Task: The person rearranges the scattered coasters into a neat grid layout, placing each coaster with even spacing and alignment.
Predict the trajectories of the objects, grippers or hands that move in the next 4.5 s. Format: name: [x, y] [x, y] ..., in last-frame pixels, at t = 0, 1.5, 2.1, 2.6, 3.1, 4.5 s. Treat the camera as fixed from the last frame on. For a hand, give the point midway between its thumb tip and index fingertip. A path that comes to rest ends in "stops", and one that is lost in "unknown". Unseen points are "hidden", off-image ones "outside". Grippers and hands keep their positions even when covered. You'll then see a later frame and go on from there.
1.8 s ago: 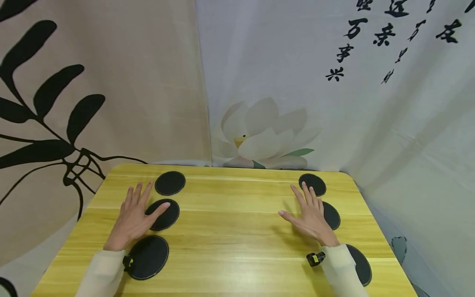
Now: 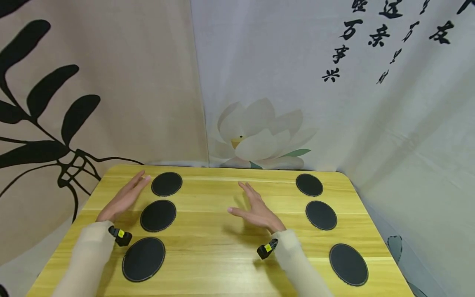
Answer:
left hand: [141, 174] [143, 170] [147, 173] [149, 176] [151, 179] [158, 177]
right hand: [229, 194] [189, 183] [180, 182] [176, 180] [173, 181] [183, 181]

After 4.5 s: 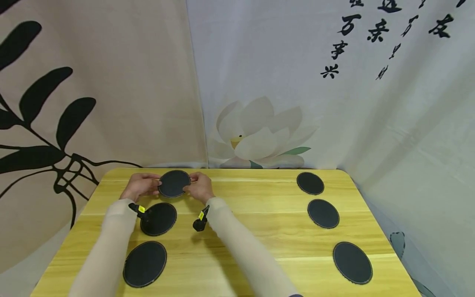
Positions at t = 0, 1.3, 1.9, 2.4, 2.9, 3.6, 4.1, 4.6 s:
round black coaster: [174, 184] [194, 185] [204, 191] [211, 197] [215, 203] [219, 206] stops
left hand: [157, 180] [176, 180] [185, 187] [192, 194] [197, 200] [202, 203] stops
right hand: [182, 182] [202, 182] [212, 188] [218, 194] [222, 201] [226, 204] stops

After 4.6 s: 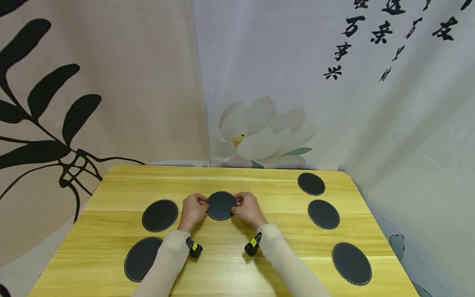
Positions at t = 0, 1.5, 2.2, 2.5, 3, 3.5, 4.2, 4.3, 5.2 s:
left hand: [204, 202] [203, 196] [188, 187] [177, 186] [165, 187] [151, 189] [141, 196] [141, 197] [143, 206]
right hand: [228, 203] [226, 200] [215, 195] [208, 195] [194, 199] [183, 203] [176, 207] [175, 207] [169, 211]

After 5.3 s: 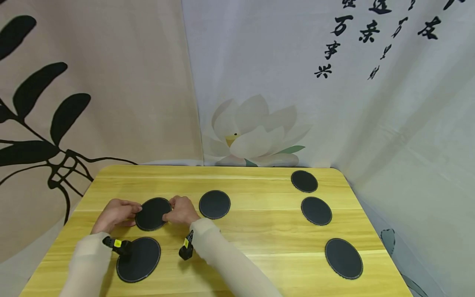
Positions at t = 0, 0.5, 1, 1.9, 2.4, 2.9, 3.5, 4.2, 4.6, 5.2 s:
round black coaster: [154, 214] [159, 211] [164, 208] [177, 201] [188, 198] [200, 198] [213, 198] [231, 199] [238, 201] [244, 202]
left hand: [136, 206] [140, 207] [145, 206] [158, 200] [170, 197] [180, 196] [195, 196] [214, 197] [221, 198] [229, 199]
right hand: [162, 210] [167, 206] [171, 205] [183, 198] [195, 195] [206, 195] [219, 195] [237, 197] [243, 198] [250, 200]

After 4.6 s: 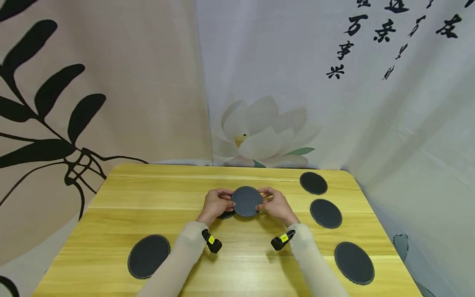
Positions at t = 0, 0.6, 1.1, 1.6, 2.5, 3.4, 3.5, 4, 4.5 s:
left hand: [230, 198] [237, 199] [236, 200] [236, 201] [240, 198] [265, 193] [269, 195] [289, 203] [304, 206]
right hand: [251, 199] [258, 201] [259, 202] [259, 203] [259, 199] [287, 188] [293, 187] [316, 189] [331, 196]

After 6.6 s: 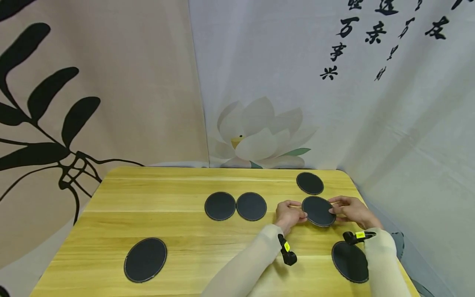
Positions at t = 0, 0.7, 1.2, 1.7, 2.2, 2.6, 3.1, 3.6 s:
round black coaster: [319, 211] [305, 208] [294, 205] [287, 206] [284, 207] stops
left hand: [300, 209] [286, 205] [276, 203] [268, 204] [265, 206] stops
right hand: [324, 206] [312, 204] [301, 201] [293, 202] [291, 203] [290, 204] [289, 204] [287, 202]

